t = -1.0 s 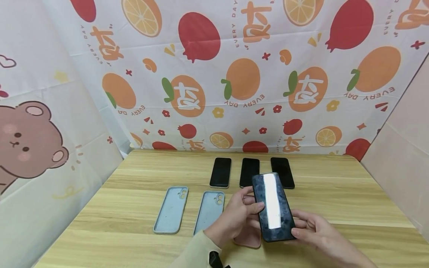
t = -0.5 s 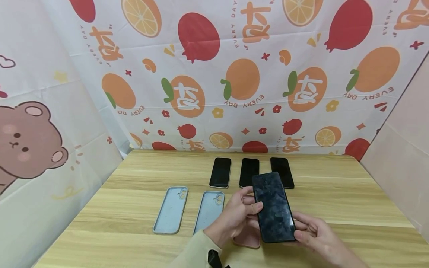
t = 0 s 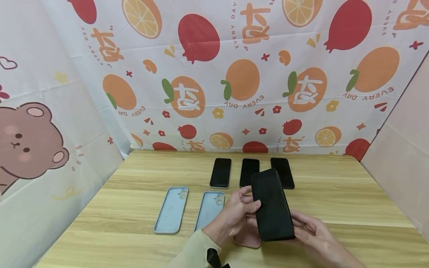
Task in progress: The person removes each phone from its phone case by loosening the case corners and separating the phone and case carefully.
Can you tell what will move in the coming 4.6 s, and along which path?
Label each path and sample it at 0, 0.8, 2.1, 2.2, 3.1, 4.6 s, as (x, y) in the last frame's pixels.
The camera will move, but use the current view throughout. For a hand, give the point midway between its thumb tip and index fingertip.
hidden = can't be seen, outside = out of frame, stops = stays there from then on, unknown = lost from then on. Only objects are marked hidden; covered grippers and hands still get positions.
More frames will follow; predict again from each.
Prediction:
large black smartphone: (272, 205) (269, 205) (272, 210) (273, 211) (277, 208) (301, 195)
left hand: (252, 194) (247, 194) (252, 200) (253, 200) (257, 198) (262, 202)
right hand: (280, 220) (281, 213) (282, 222) (281, 222) (275, 221) (302, 202)

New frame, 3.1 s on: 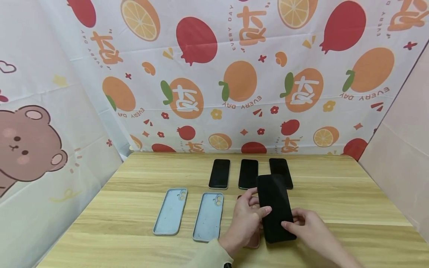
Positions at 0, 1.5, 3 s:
large black smartphone: (276, 208) (299, 194) (311, 181)
black phone case: (276, 213) (279, 212) (285, 220)
left hand: (256, 198) (260, 202) (269, 212)
right hand: (273, 220) (300, 201) (311, 184)

